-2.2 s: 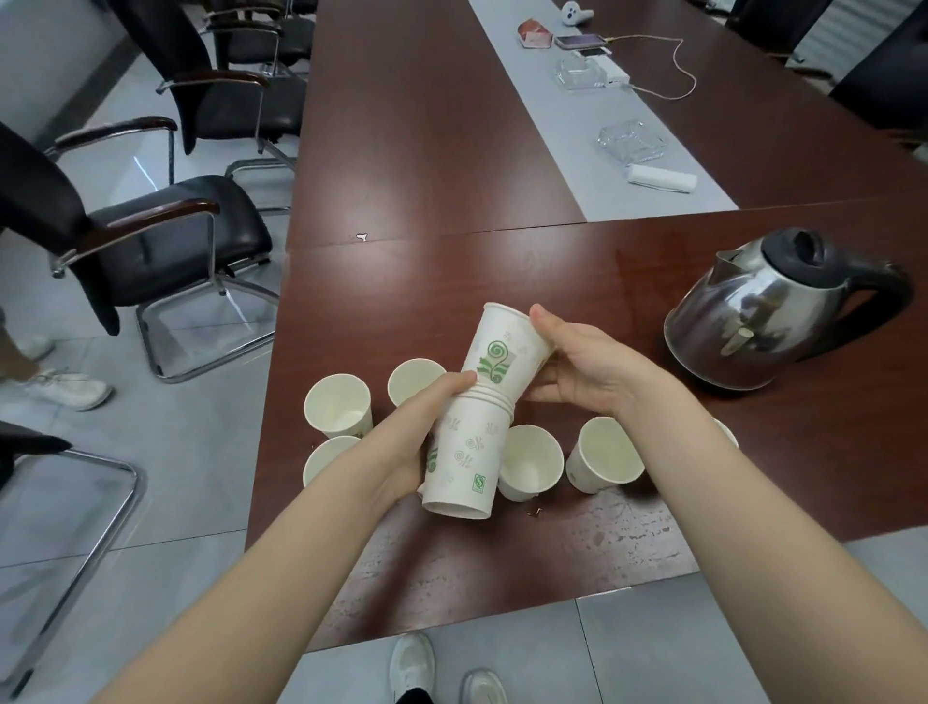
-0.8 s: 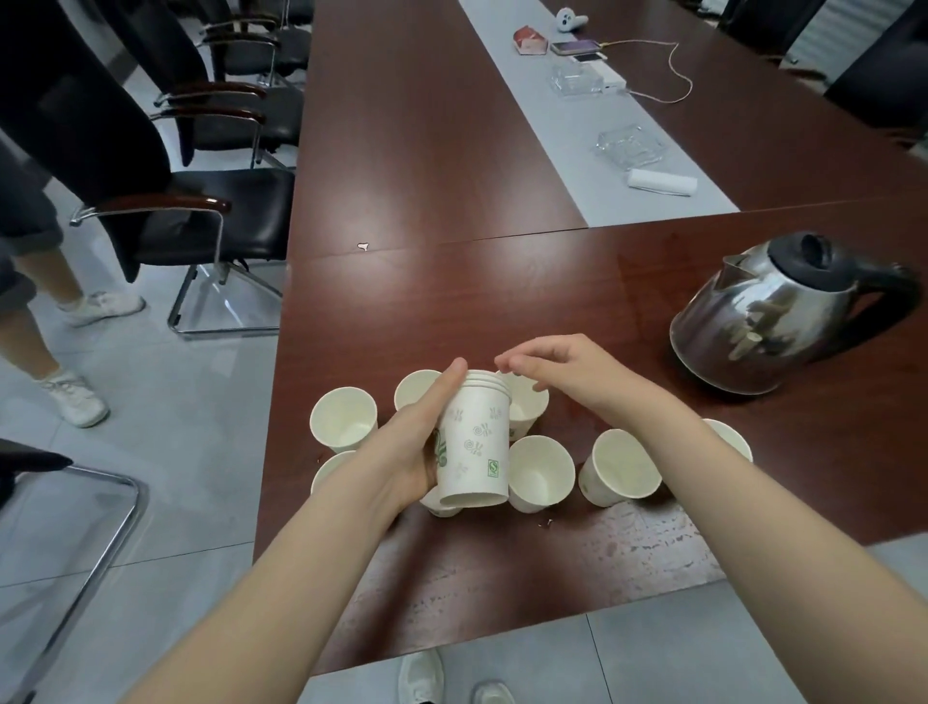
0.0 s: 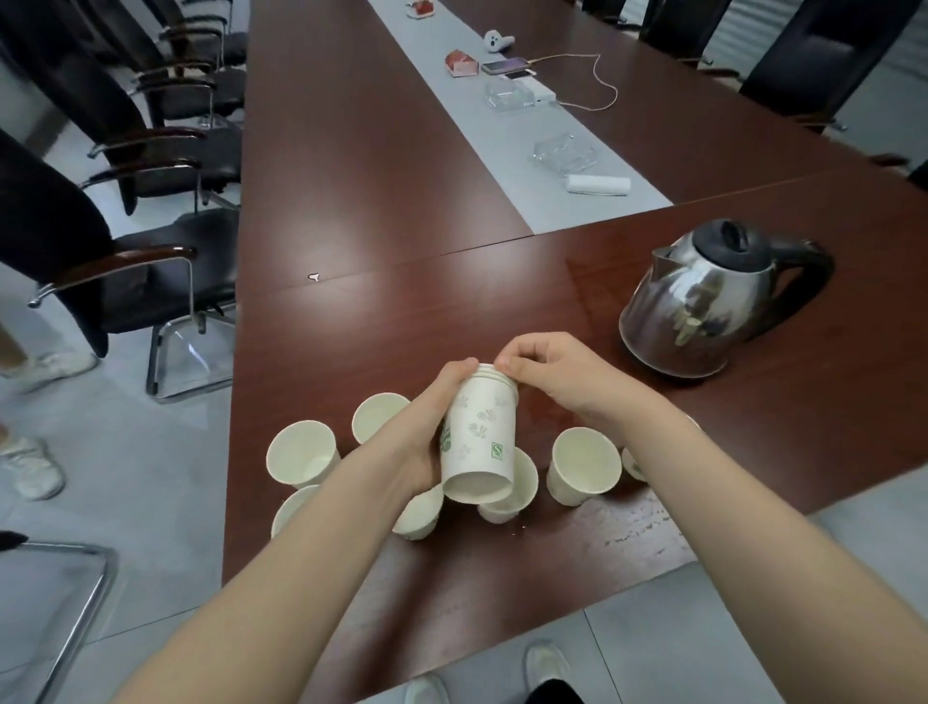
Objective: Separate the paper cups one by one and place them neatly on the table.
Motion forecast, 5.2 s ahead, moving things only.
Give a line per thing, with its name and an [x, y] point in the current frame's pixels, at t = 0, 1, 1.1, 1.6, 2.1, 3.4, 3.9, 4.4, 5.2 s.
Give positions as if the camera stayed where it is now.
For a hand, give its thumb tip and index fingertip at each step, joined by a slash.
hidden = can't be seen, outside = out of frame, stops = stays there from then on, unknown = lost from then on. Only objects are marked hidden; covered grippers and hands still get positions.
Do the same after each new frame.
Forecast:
white paper cup with green print: hidden hidden hidden hidden hidden [601, 328] [578, 335] [548, 391] [611, 376]
white paper cup stack: [480, 435] [606, 391] [605, 388] [612, 398] [606, 392] [605, 398] [518, 400] [510, 405] [578, 397]
left hand: [485, 363]/[504, 396] [628, 358]/[621, 374] [626, 358]/[620, 373] [645, 374]/[624, 379] [633, 378]/[626, 376] [633, 382]/[585, 346] [554, 374]/[493, 368] [539, 377]/[488, 375] [604, 377]/[582, 361]
right hand: [492, 363]/[492, 378] [600, 318]/[610, 336] [601, 316]/[613, 335] [602, 325]/[607, 351] [597, 319]/[605, 341] [602, 293]/[582, 327] [585, 298]/[578, 311] [543, 407]/[535, 353] [571, 341]/[578, 349]

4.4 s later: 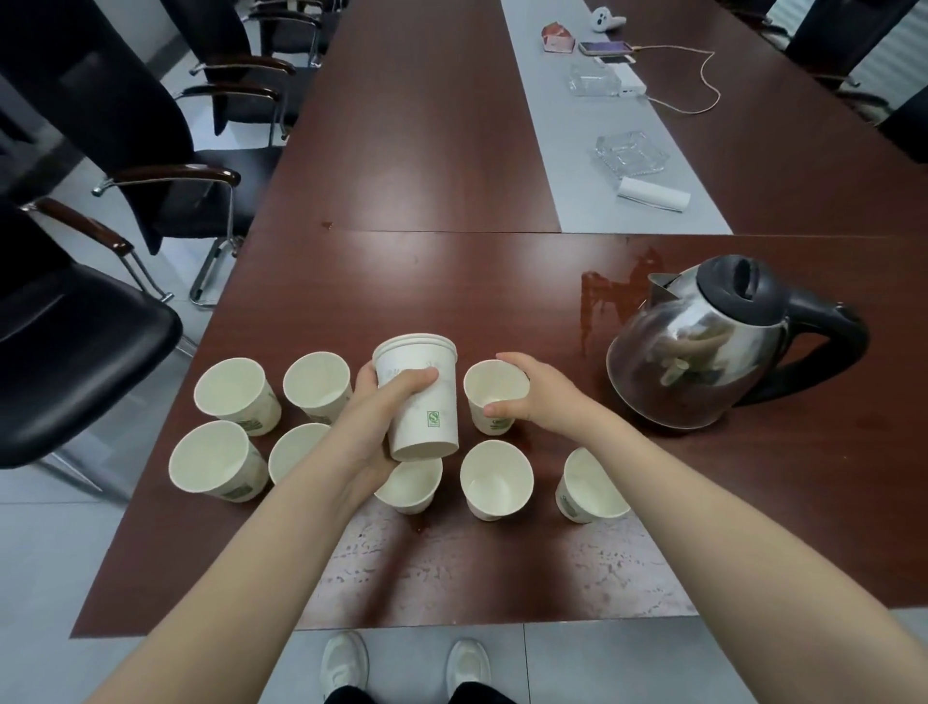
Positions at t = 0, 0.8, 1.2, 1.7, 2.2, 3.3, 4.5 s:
white paper cup stack: [419, 396] [483, 408] [497, 411] [496, 402] [505, 389] [511, 386] [518, 407]
left hand: [442, 374]/[419, 361] [510, 393]/[509, 371] [534, 418]/[527, 387] [530, 410]/[524, 393] [533, 422]/[519, 410] [525, 419]/[517, 409] [532, 466]/[509, 433]
right hand: [480, 410]/[497, 353] [499, 346]/[497, 356] [513, 344]/[516, 360] [514, 336]/[517, 358] [521, 322]/[524, 346] [532, 326]/[537, 352] [535, 378]/[537, 394]

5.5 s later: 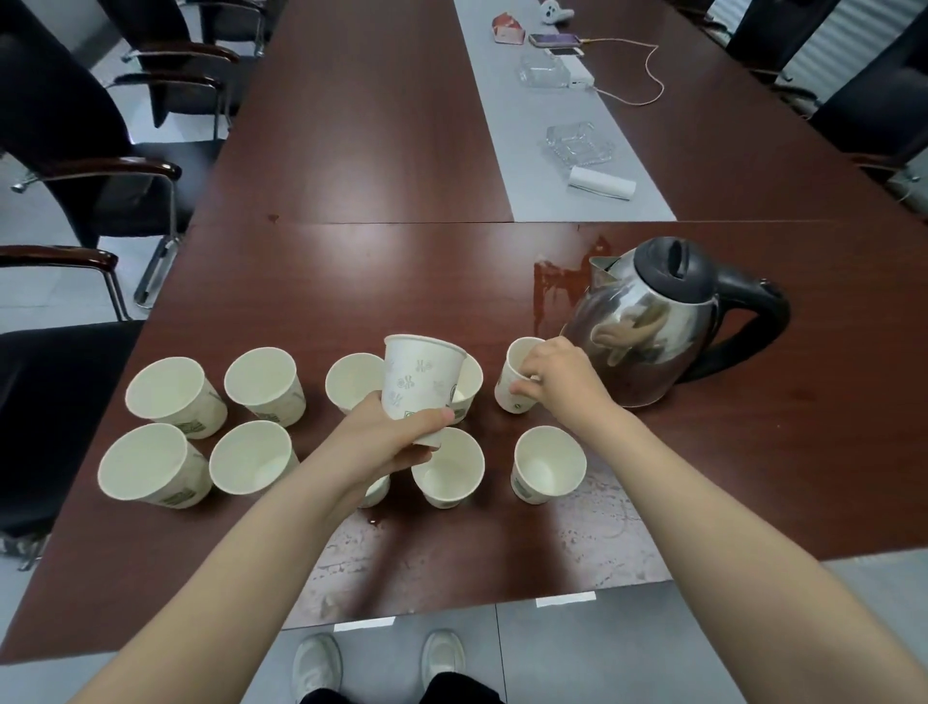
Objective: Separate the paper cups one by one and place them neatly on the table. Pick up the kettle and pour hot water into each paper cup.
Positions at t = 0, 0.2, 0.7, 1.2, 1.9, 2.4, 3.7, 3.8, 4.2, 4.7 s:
white paper cup stack: [420, 385] [420, 390] [417, 393] [371, 353] [173, 276] [208, 321] stops
steel kettle with black handle: [652, 319] [652, 319] [652, 319] [652, 319] [652, 319] [652, 319] [652, 319] [652, 319] [652, 319] [631, 320]
left hand: [454, 410]/[455, 397] [462, 419]/[449, 404] [448, 420]/[444, 407] [414, 380]/[412, 362] [126, 252]/[144, 235] [176, 328]/[186, 307] [407, 242]/[409, 245] [504, 265]/[504, 273] [683, 304]/[721, 352] [713, 258]/[728, 338]
right hand: [508, 382]/[529, 387] [501, 391]/[514, 389] [496, 384]/[509, 390] [366, 299]/[367, 314] [143, 277]/[186, 240] [173, 329]/[216, 277] [425, 248]/[436, 237] [530, 235]/[527, 224] [740, 247]/[732, 253] [740, 264]/[742, 331]

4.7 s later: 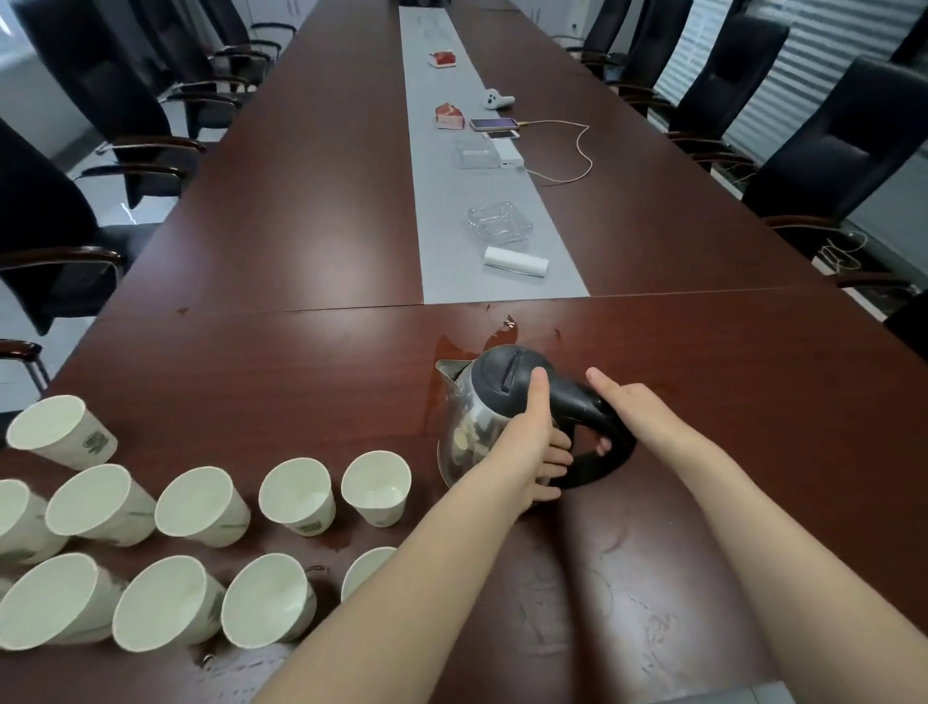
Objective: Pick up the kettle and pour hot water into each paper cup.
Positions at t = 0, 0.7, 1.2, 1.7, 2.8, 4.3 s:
steel kettle with black handle: [505, 417] [485, 440] [498, 478] [508, 491] outside outside
left hand: [541, 369]/[578, 445] [504, 400]/[537, 460] [510, 432]/[550, 514] [515, 437]/[568, 523] [516, 699]/outside [469, 643]/outside
right hand: [581, 369]/[588, 439] [543, 438]/[539, 485] [531, 461]/[544, 550] [549, 474]/[567, 552] outside [505, 702]/outside

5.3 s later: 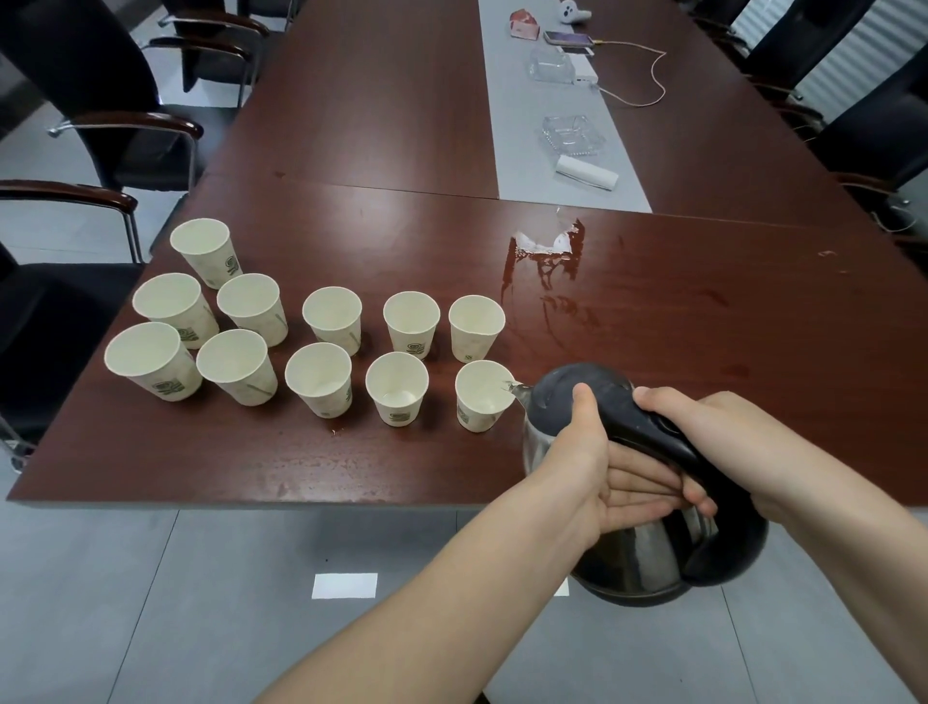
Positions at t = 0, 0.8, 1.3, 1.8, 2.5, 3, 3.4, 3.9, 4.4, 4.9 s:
steel kettle with black handle: [613, 480] [614, 485] [614, 482] [597, 438] [618, 373] [617, 320] [610, 318] stops
left hand: [592, 382]/[682, 490] [590, 387]/[683, 492] [593, 382]/[684, 489] [609, 364]/[685, 473] [619, 305]/[701, 385] [590, 265]/[685, 320] [581, 264]/[674, 311] stops
right hand: [628, 394]/[670, 475] [624, 390]/[668, 474] [632, 392]/[670, 475] [658, 385]/[685, 474] [664, 315]/[701, 381] [634, 265]/[670, 312] [617, 261]/[660, 301] [609, 259]/[654, 297] stops

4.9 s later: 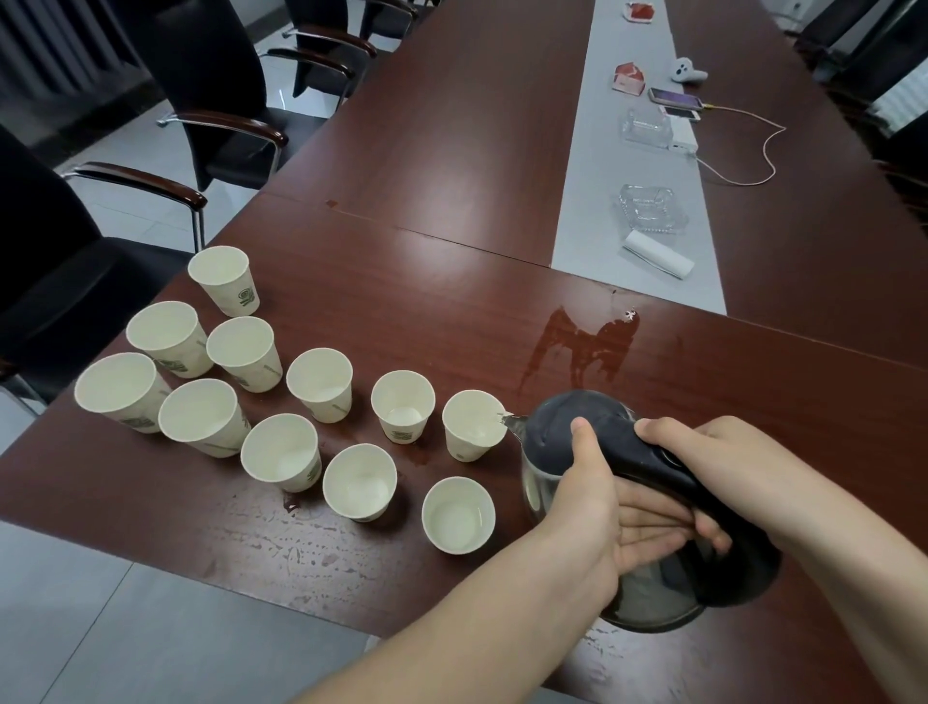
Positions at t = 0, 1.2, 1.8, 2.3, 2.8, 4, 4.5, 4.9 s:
steel kettle with black handle: [610, 505] [610, 514] [608, 509] [603, 493] [620, 506] outside [252, 672] [259, 669]
left hand: [590, 415]/[694, 520] [585, 419]/[688, 523] [586, 417]/[687, 521] [596, 408]/[692, 516] [635, 428]/[732, 553] [427, 580]/outside [351, 548]/outside [360, 543]/outside
right hand: [629, 426]/[680, 508] [628, 428]/[679, 511] [628, 429]/[679, 510] [642, 427]/[686, 505] [685, 452]/[723, 558] [444, 664]/outside [347, 610]/outside [354, 585]/outside

